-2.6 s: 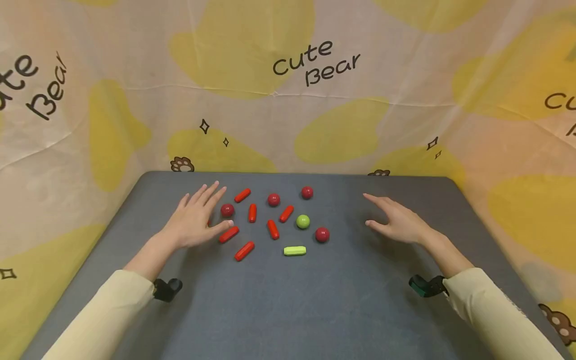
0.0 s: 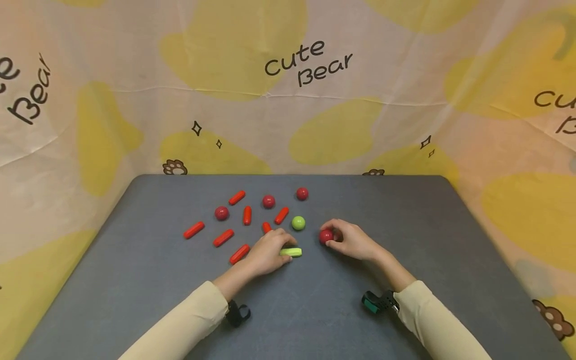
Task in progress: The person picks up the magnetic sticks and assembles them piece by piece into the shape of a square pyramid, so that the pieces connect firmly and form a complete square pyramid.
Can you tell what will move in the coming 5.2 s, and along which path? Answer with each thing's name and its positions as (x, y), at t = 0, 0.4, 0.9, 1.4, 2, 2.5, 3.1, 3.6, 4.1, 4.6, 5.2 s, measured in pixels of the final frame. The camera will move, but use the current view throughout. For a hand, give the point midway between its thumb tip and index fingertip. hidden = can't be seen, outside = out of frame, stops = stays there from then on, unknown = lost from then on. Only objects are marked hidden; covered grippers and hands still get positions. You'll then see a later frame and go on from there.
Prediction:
lime green magnetic stick: (291, 252) (291, 250) (294, 245) (296, 244) (297, 246) (307, 244) (313, 246) (314, 244) (314, 244) (314, 243) (309, 244)
red magnetic ball: (326, 236) (329, 236) (327, 238) (319, 241) (315, 243) (325, 243) (331, 244) (332, 243) (332, 243) (332, 243) (327, 243)
lime green magnetic ball: (299, 223) (299, 223) (299, 223) (299, 223) (299, 223) (299, 223) (299, 222) (300, 222) (297, 225) (290, 233) (286, 242)
left hand: (291, 252) (290, 251) (294, 247) (296, 245) (297, 247) (295, 239) (301, 221) (302, 222) (300, 224) (292, 234) (289, 245)
right hand: (320, 238) (323, 237) (321, 240) (312, 242) (309, 245) (319, 243) (326, 245) (326, 244) (326, 244) (326, 244) (320, 245)

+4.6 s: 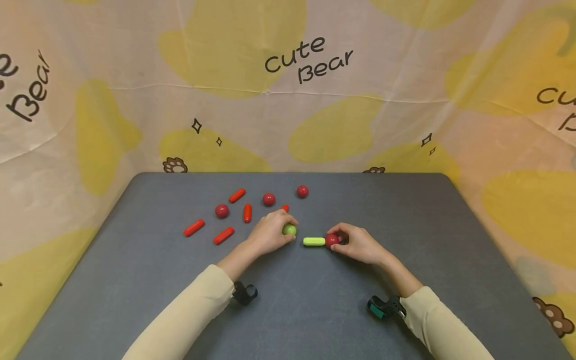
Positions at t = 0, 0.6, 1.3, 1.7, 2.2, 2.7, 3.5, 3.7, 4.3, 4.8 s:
red magnetic ball: (332, 241) (327, 241) (324, 242) (325, 248) (325, 254) (323, 260) stops
lime green magnetic ball: (290, 231) (286, 240) (288, 241) (292, 237) (296, 233) (302, 230) (306, 228) (308, 227) (312, 228) (314, 229)
left hand: (292, 232) (290, 243) (291, 243) (294, 237) (298, 232) (302, 229) (294, 222) (286, 220) (270, 225) (271, 230)
right hand: (326, 242) (320, 242) (317, 243) (318, 244) (311, 244) (306, 244) (308, 243) (309, 243) (313, 243) (314, 244)

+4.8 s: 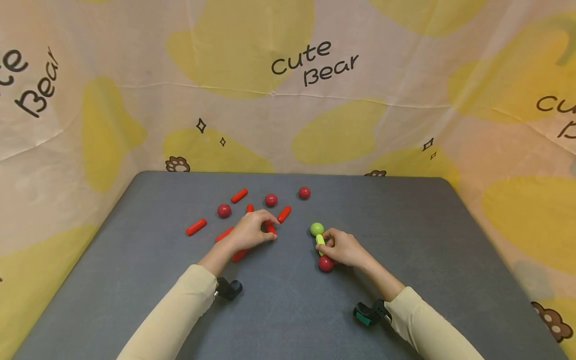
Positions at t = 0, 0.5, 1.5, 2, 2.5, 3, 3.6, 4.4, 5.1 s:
red magnetic stick: (271, 230) (270, 231) (280, 229) (290, 231) (296, 232) stops
left hand: (274, 231) (270, 233) (277, 230) (287, 231) (293, 232) (293, 233) (296, 232) (265, 218) (224, 203)
right hand: (316, 245) (317, 244) (315, 245) (312, 247) (310, 248) (313, 236) (311, 232) stops

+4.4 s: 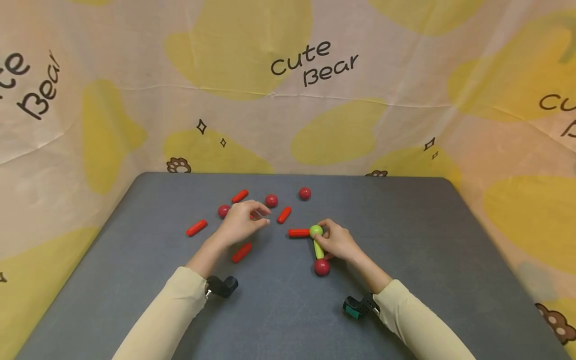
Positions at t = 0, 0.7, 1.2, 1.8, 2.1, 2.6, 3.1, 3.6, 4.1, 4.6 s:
red magnetic ball: (224, 212) (224, 212) (225, 211) (226, 211) (228, 212) (246, 216) (266, 224) (278, 231) (282, 232) (286, 231)
left hand: (265, 218) (224, 204) (223, 206) (226, 210) (228, 211) (247, 217) (267, 224) (279, 231) (283, 232) (289, 230)

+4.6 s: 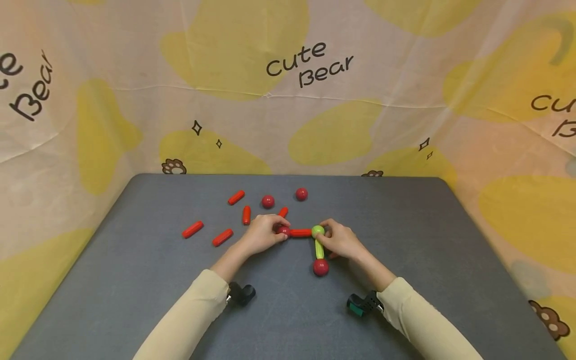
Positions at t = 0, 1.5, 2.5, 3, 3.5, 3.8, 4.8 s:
lime green magnetic stick: (320, 249) (311, 255) (303, 258) (300, 260) stops
red magnetic ball: (320, 267) (299, 267) (284, 261) (281, 262) stops
lime green magnetic ball: (318, 232) (324, 242) (320, 255) (319, 259) stops
red magnetic stick: (301, 233) (311, 231) (314, 237) (314, 239) stops
red magnetic ball: (283, 232) (299, 220) (310, 222) (312, 226) stops
left hand: (285, 231) (298, 267) (284, 261) (281, 262) (274, 259) (257, 248) (242, 251)
right hand: (314, 232) (318, 242) (312, 241) stops

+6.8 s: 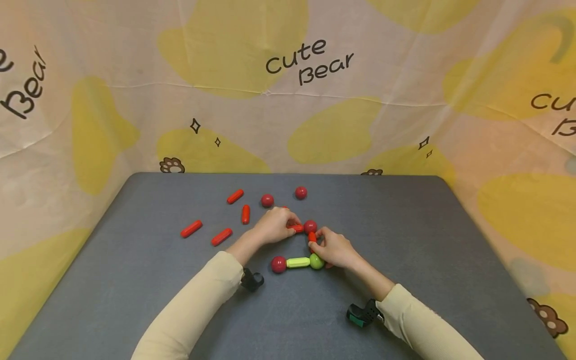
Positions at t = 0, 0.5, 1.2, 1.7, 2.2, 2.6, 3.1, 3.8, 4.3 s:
red magnetic ball: (267, 201) (267, 201) (267, 201) (267, 201) (267, 201) (267, 201) (268, 199) (269, 203) (269, 216)
left hand: (294, 228) (295, 228) (295, 227) (283, 212) (276, 206) (270, 197) (267, 198) (268, 202) (269, 216)
right hand: (309, 242) (311, 235) (308, 228) (308, 229) stops

